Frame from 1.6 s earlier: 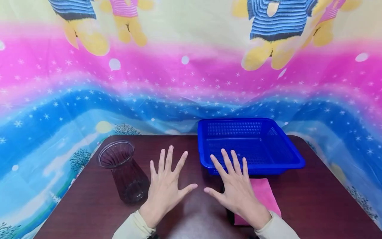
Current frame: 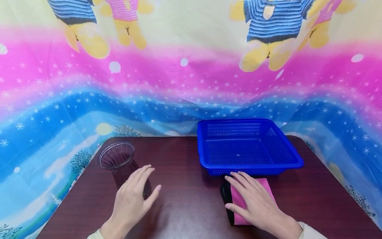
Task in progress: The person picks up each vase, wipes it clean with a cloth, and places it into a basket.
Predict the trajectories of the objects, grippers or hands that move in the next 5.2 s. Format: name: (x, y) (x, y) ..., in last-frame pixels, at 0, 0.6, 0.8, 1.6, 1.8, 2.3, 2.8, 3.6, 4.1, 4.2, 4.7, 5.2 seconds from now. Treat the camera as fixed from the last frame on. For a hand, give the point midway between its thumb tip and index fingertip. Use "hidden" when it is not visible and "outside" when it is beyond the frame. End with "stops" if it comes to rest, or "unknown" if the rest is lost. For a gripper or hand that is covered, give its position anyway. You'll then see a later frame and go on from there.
pink cloth with black trim: (245, 202) (245, 202) (245, 202) (245, 202) (245, 202) (245, 202) (245, 202) (241, 191) (242, 193) (242, 193) (244, 191) (245, 193)
left hand: (158, 178) (148, 182) (144, 183) (122, 184) (116, 181) (113, 174) (120, 165) (126, 167) stops
right hand: (228, 192) (234, 192) (237, 192) (242, 193) (242, 193) (242, 195) (243, 196) (244, 199) (244, 201) (244, 201) (248, 198) (250, 199)

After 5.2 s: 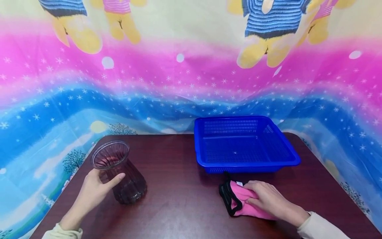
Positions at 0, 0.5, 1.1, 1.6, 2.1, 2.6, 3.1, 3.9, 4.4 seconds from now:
pink cloth with black trim: (244, 200) (242, 201) (238, 203) (233, 205) (227, 207) (215, 206) (203, 201) (187, 192) (178, 188)
right hand: (247, 197) (241, 197) (238, 198) (233, 200) (228, 202) (215, 201) (204, 197) (189, 188) (181, 183)

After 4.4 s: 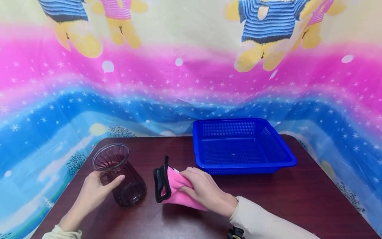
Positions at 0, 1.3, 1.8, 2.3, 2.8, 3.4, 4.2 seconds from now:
pink cloth with black trim: (178, 189) (157, 178) (153, 175) (147, 174) (145, 175) (146, 179) (151, 185)
right hand: (181, 184) (162, 173) (157, 170) (151, 169) (149, 171) (149, 175) (154, 181)

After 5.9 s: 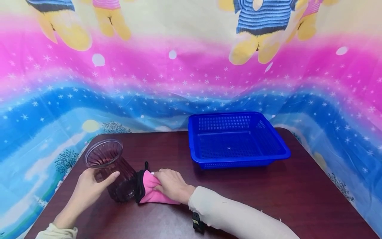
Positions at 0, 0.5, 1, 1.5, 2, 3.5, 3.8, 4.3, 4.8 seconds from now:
pink cloth with black trim: (154, 187) (149, 182) (142, 174) (139, 170) (138, 173) (151, 188) (152, 188) (150, 187) (145, 182)
right hand: (156, 186) (151, 178) (146, 171) (143, 166) (141, 170) (152, 186) (153, 187) (152, 186) (145, 177)

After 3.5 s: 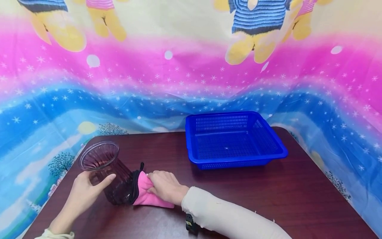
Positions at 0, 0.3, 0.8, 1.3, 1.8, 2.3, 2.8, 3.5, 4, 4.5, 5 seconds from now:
pink cloth with black trim: (149, 190) (149, 190) (148, 189) (142, 183) (135, 177) (134, 176) (134, 178) (140, 184) (145, 187) (149, 189) (149, 189)
right hand: (149, 188) (151, 189) (149, 187) (142, 179) (137, 173) (136, 173) (137, 176) (142, 183) (146, 186) (149, 187) (150, 188)

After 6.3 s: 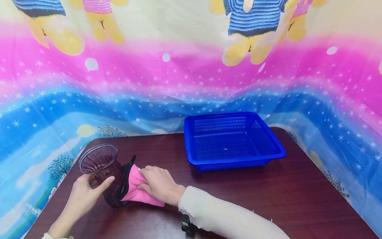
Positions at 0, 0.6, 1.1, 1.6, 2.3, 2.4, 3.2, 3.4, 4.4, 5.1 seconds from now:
pink cloth with black trim: (138, 185) (133, 179) (132, 180) (137, 185) (144, 191) (146, 192) (144, 191) (143, 190) (132, 181) (133, 182)
right hand: (140, 182) (135, 175) (135, 179) (140, 184) (146, 190) (147, 191) (147, 191) (145, 189) (134, 178) (136, 181)

